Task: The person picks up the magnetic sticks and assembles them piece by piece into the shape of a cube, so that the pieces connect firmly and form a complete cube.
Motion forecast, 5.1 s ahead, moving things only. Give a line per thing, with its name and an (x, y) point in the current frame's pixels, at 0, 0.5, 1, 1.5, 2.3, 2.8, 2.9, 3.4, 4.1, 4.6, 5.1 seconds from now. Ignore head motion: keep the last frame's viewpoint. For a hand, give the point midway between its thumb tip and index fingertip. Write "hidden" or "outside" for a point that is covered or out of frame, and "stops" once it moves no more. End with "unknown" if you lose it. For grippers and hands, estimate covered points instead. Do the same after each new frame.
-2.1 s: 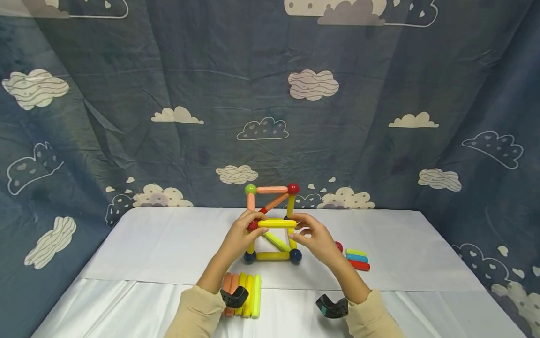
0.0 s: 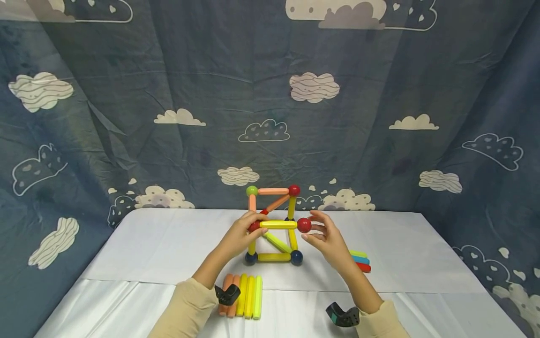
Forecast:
long lime green magnetic stick: (257, 298) (257, 298) (258, 298) (253, 302) (284, 268) (302, 243) stops
long peach magnetic stick: (226, 290) (226, 290) (226, 290) (226, 290) (226, 290) (226, 290) (226, 290) (226, 290) (226, 290) (234, 298) (248, 298)
short red magnetic stick: (364, 268) (364, 268) (364, 268) (364, 268) (364, 268) (364, 268) (364, 268) (364, 268) (361, 267) (359, 267) (353, 262)
left hand: (276, 224) (277, 224) (276, 224) (277, 224) (276, 224) (276, 224) (276, 224) (274, 222) (237, 267) (253, 288) (265, 285)
right hand: (313, 223) (282, 275) (265, 291) (266, 286) (289, 261) (306, 237) (306, 237) (309, 229) (354, 251) (362, 266) (354, 258)

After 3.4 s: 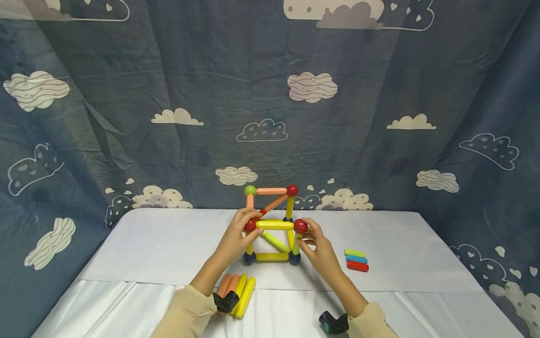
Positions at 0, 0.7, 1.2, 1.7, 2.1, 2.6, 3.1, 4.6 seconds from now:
long peach magnetic stick: (223, 289) (223, 289) (231, 298) (246, 298) (250, 267) (252, 249) (272, 248) (272, 247)
short red magnetic stick: (358, 267) (357, 266) (357, 266) (351, 261) (314, 258) (286, 253) stops
left hand: (272, 222) (235, 267) (251, 288) (263, 285) (262, 255) (258, 247) (276, 247) (270, 233)
right hand: (307, 229) (352, 250) (360, 265) (352, 257) (316, 258) (290, 254) (289, 252) (284, 250)

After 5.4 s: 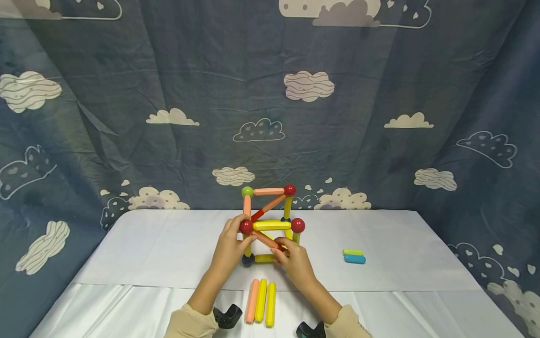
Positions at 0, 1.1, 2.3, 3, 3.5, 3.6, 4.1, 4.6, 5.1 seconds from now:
long yellow magnetic stick: (272, 225) (268, 223) (258, 216) (248, 207) stops
red magnetic ball: (298, 225) (292, 229) (277, 231) (251, 228) (243, 228) stops
long lime green magnetic stick: (296, 238) (291, 249) (275, 251) (253, 248) (244, 249) stops
short red magnetic stick: (282, 249) (279, 252) (265, 246) hidden hidden hidden hidden hidden hidden
long yellow magnetic stick: (271, 304) (271, 304) (271, 304) (271, 304) (271, 304) (271, 304) (271, 304) (272, 310) (272, 234)
left hand: (262, 227) (256, 216) (290, 229) (265, 226) (255, 226) stops
right hand: (280, 245) (298, 230) (312, 204) (310, 220) (303, 229) (304, 231) (286, 277) (283, 300) (284, 236)

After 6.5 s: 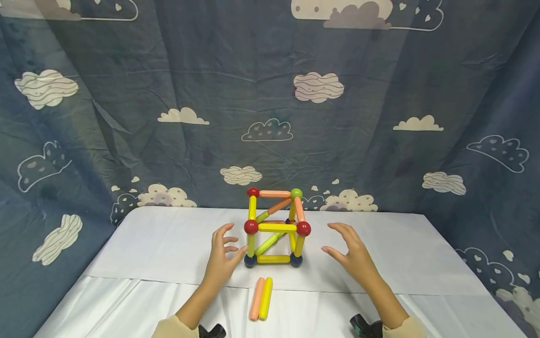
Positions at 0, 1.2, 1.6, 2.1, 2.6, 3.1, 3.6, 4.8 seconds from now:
long peach magnetic stick: (256, 299) (248, 289) (254, 269) (261, 259) (270, 249) (271, 243) stops
short blue magnetic stick: hidden (332, 260) (296, 257) (288, 255) (289, 255) (288, 253) stops
left hand: (250, 235) (265, 273) (263, 263) (264, 256) (275, 246) (265, 230) (265, 227) (261, 232)
right hand: (332, 237) (333, 258) (299, 256) (291, 255) (288, 254) (284, 247) (284, 245) (301, 250)

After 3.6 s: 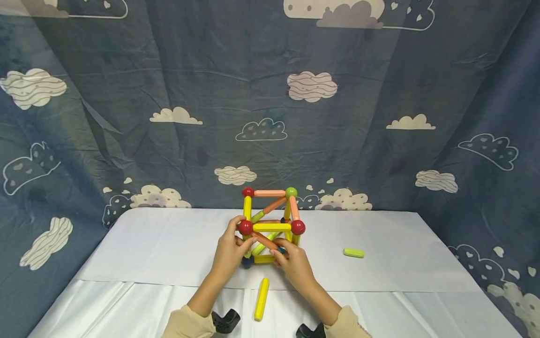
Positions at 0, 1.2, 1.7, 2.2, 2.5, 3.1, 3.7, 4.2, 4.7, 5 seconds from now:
long yellow magnetic stick: (262, 299) (262, 299) (262, 299) (262, 300) (253, 302) (253, 245) (256, 195) (266, 192) (264, 194) (263, 197)
short lime green magnetic stick: (354, 253) (354, 253) (354, 253) (354, 261) (347, 255) (309, 216) (289, 211) (287, 213) (281, 211) (283, 215)
left hand: (260, 227) (255, 232) (269, 278) (275, 298) (271, 289) (260, 233) (260, 185) (269, 181) (261, 182) (260, 190)
right hand: (279, 245) (296, 249) (349, 249) (356, 257) (349, 251) (314, 213) (292, 208) (289, 211) (279, 199) (276, 200)

